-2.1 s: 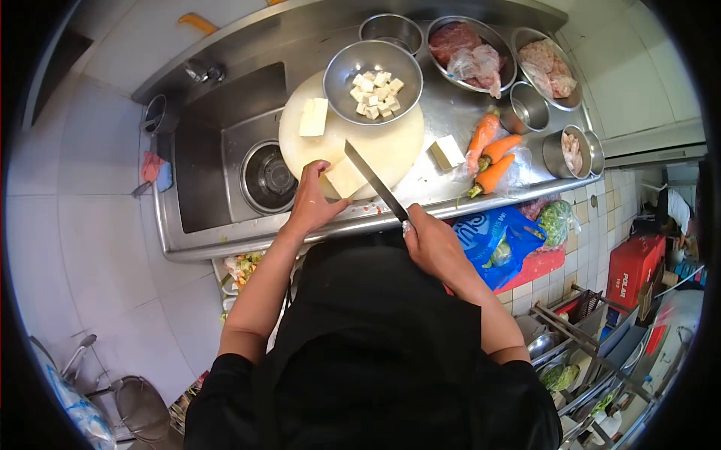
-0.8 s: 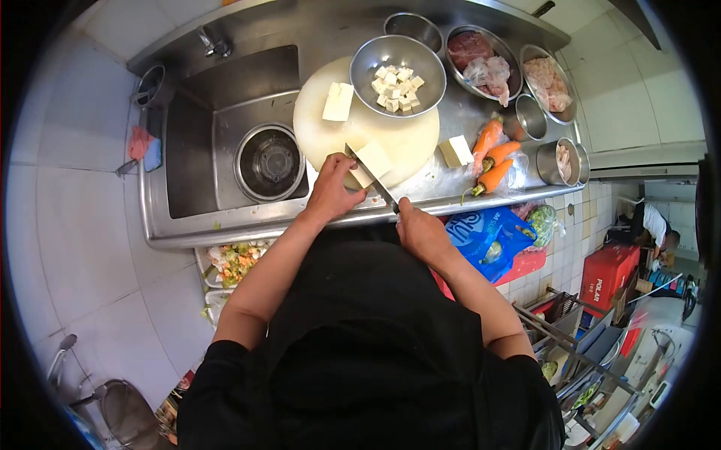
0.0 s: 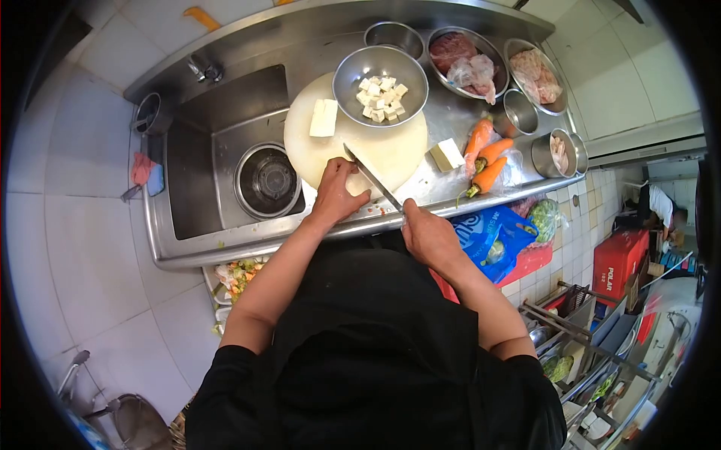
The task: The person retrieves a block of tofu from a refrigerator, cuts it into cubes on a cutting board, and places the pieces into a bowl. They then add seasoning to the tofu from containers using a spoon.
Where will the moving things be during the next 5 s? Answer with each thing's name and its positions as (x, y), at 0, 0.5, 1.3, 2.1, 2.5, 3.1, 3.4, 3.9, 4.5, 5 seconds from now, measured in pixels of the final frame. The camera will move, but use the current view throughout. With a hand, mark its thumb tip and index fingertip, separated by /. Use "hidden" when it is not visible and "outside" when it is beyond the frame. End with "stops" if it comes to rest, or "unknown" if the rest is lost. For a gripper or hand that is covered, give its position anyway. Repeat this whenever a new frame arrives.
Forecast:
steel cleaver: (374, 180) (372, 181) (416, 184) (392, 173) (375, 179) (370, 179) (367, 183) (387, 173) (380, 171) (376, 172)
left hand: (366, 190)/(356, 166) (365, 191)/(355, 166) (342, 169)/(363, 135) (369, 196)/(344, 147) (364, 192)/(354, 164) (363, 191)/(354, 167) (361, 192)/(351, 167) (369, 190)/(356, 154) (372, 186)/(363, 160) (371, 183)/(364, 154)
right hand: (407, 220)/(412, 211) (403, 216)/(407, 209) (441, 230)/(447, 223) (416, 211)/(422, 207) (405, 221)/(412, 216) (400, 220)/(407, 213) (393, 220)/(398, 213) (410, 218)/(416, 211) (406, 214)/(412, 208) (402, 211)/(405, 206)

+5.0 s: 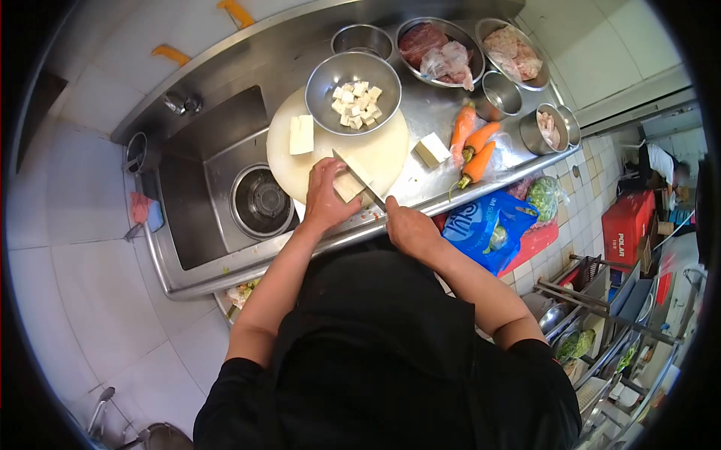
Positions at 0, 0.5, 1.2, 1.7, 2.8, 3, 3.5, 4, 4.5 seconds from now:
steel cleaver: (359, 180) (366, 184) (383, 192) (394, 154) (489, 165) (498, 172) (498, 183) (508, 178) (452, 165)
block of white tofu: (351, 183) (356, 186) (355, 180) (359, 130) (352, 86) hidden hidden hidden hidden
block of white tofu: (431, 151) (431, 151) (431, 151) (431, 151) (431, 151) (431, 151) (440, 147) (443, 142) (370, 172)
left hand: (356, 192)/(344, 164) (346, 167)/(346, 146) (355, 196)/(354, 164) (359, 146)/(356, 110) (365, 103)/(367, 81) (424, 145)/(427, 111) (446, 159)/(436, 134) (447, 146)/(431, 129) (377, 183)/(370, 152)
right hand: (392, 215)/(394, 209) (398, 219)/(403, 211) (407, 216)/(406, 218) (414, 183)/(413, 186) (497, 203)/(495, 206) (503, 209)/(501, 213) (503, 217)/(501, 218) (515, 210)/(513, 214) (480, 197)/(481, 195)

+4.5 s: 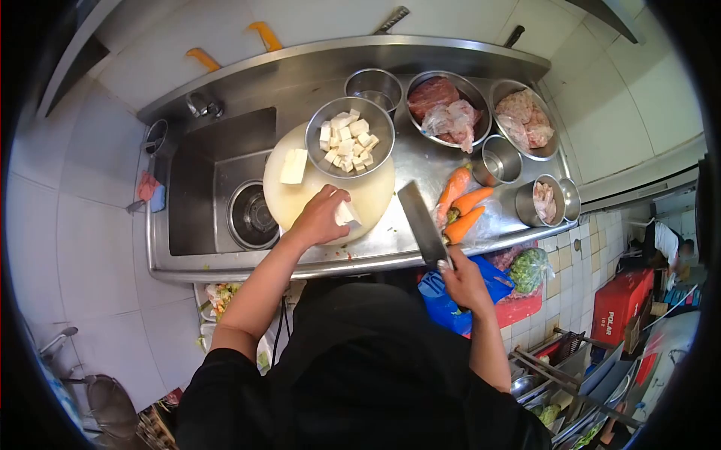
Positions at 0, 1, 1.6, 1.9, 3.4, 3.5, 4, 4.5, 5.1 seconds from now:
steel cleaver: (422, 225) (336, 223) (336, 218) (345, 224) (364, 238) (355, 236) (327, 225) (305, 239) (312, 233)
block of white tofu: (346, 215) (329, 218) (333, 214) (330, 211) (318, 225) stops
left hand: (348, 226)/(349, 197) (336, 226)/(329, 202) (336, 226)/(327, 203) (328, 222)/(327, 203) (316, 242)/(311, 213) (313, 243)/(305, 209) (310, 246)/(301, 211) (306, 244)/(304, 218) (306, 244)/(305, 219)
right hand: (443, 260)/(445, 259) (358, 261)/(365, 256) (357, 258)/(363, 251) (362, 257)/(367, 251) (385, 273)/(390, 266) (376, 269)/(382, 263) (350, 267)/(356, 261) (321, 284)/(328, 275) (326, 273)/(333, 265)

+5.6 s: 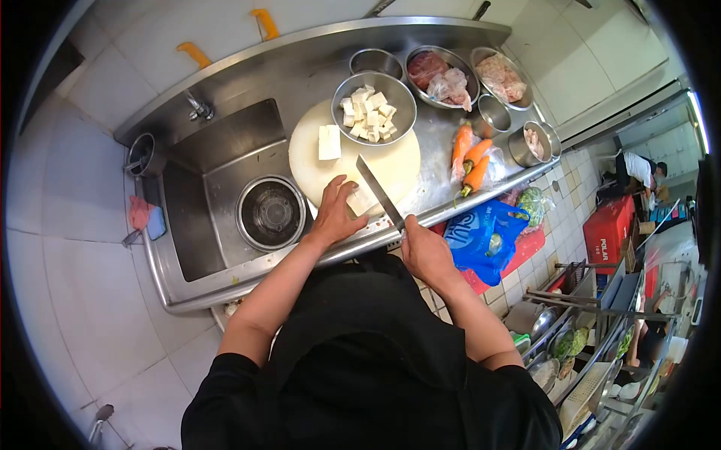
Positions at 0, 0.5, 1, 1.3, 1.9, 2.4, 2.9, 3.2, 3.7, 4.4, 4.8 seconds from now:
steel cleaver: (380, 192) (376, 193) (379, 203) (386, 200) (415, 210) (392, 185) (370, 181) (370, 186) (365, 188) (378, 180) (374, 184)
block of white tofu: (363, 199) (367, 198) (372, 195) (372, 189) (365, 202) (364, 183) stops
left hand: (364, 210)/(353, 183) (370, 208)/(362, 185) (368, 191)/(369, 176) (369, 189)/(382, 179) (355, 209)/(383, 185) (368, 201)/(353, 160) (362, 202)/(354, 178) (362, 203)/(355, 178) (360, 202)/(353, 179) (369, 198)/(364, 172) (369, 198)/(364, 173)
right hand: (405, 235)/(411, 229) (406, 232)/(409, 226) (402, 229)/(402, 225) (409, 232)/(411, 226) (430, 245)/(434, 239) (412, 223)/(415, 216) (393, 221)/(398, 215) (392, 225)/(398, 217) (385, 226)/(389, 220) (397, 219)/(402, 212) (392, 223)/(396, 217)

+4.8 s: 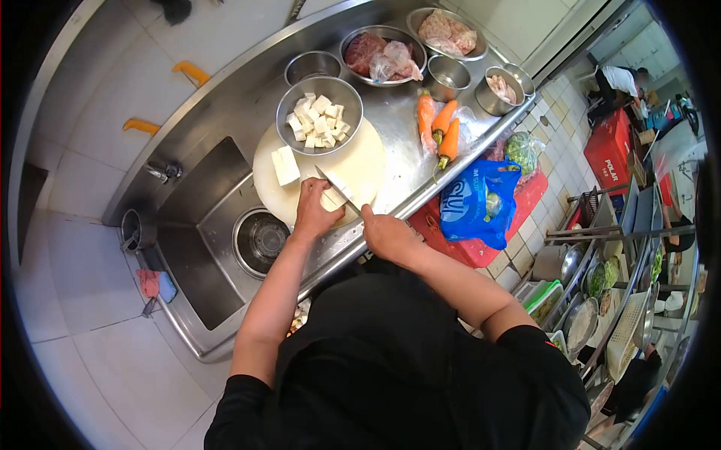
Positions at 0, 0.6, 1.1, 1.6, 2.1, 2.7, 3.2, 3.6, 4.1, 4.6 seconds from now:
steel cleaver: (339, 191) (349, 196) (354, 198) (398, 185) (367, 199) (371, 128) (377, 90) (368, 100) (374, 170) (362, 176)
block of white tofu: (336, 195) hidden hidden (344, 191) (343, 192) (341, 118) (328, 104) stops
block of white tofu: (285, 165) (285, 165) (285, 165) (285, 165) (285, 165) (285, 165) (285, 165) (288, 163) (313, 180) (345, 179)
left hand: (340, 206)/(328, 183) (334, 186)/(344, 174) (337, 195)/(347, 187) (343, 207)/(337, 159) (342, 209)/(340, 177) (337, 134)/(336, 103) (305, 106)/(298, 79) (303, 171)/(282, 139) (313, 183)/(292, 162) (359, 199)/(325, 165)
right hand: (369, 224)/(372, 216) (375, 225)/(378, 215) (374, 223)/(378, 213) (423, 211)/(421, 206) (389, 216)/(390, 220) (392, 149)/(393, 147) (403, 117)/(406, 114) (395, 127)/(399, 124) (411, 192)/(413, 187) (395, 201)/(400, 196)

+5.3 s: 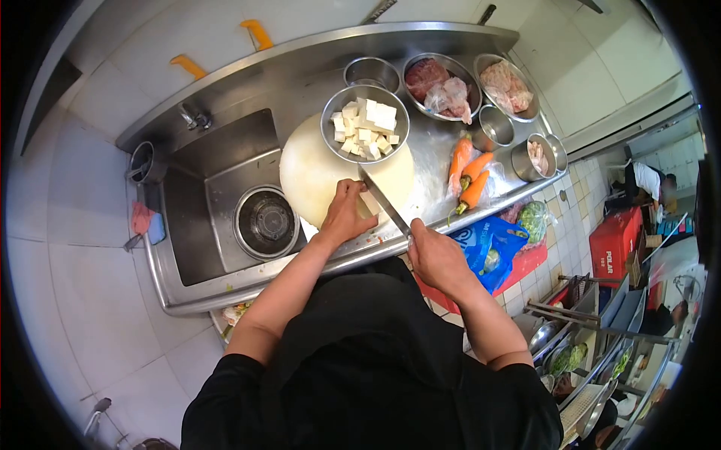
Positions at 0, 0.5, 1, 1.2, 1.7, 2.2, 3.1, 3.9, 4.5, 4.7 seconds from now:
steel cleaver: (384, 201) (378, 197) (376, 191) (374, 192) (373, 199) (382, 213) (414, 210) (392, 219) (364, 202) (360, 205)
block of white tofu: (370, 202) (370, 200) (372, 195) (372, 195) (372, 195) (379, 201) (379, 194) (348, 210) (344, 210) (342, 211)
left hand: (374, 214)/(363, 183) (373, 213)/(362, 183) (374, 212)/(364, 185) (373, 212)/(363, 184) (372, 215)/(362, 182) (374, 208)/(381, 190) (368, 188)/(376, 151) (346, 231)/(339, 190) (345, 227)/(328, 189) (342, 230)/(327, 193)
right hand: (412, 239)/(419, 232) (409, 235)/(412, 229) (402, 230)/(405, 222) (397, 233)/(403, 226) (397, 235)/(399, 232) (398, 237)/(401, 232) (439, 258)/(444, 247) (411, 249)/(415, 243) (388, 238)/(393, 230) (384, 243)/(389, 236)

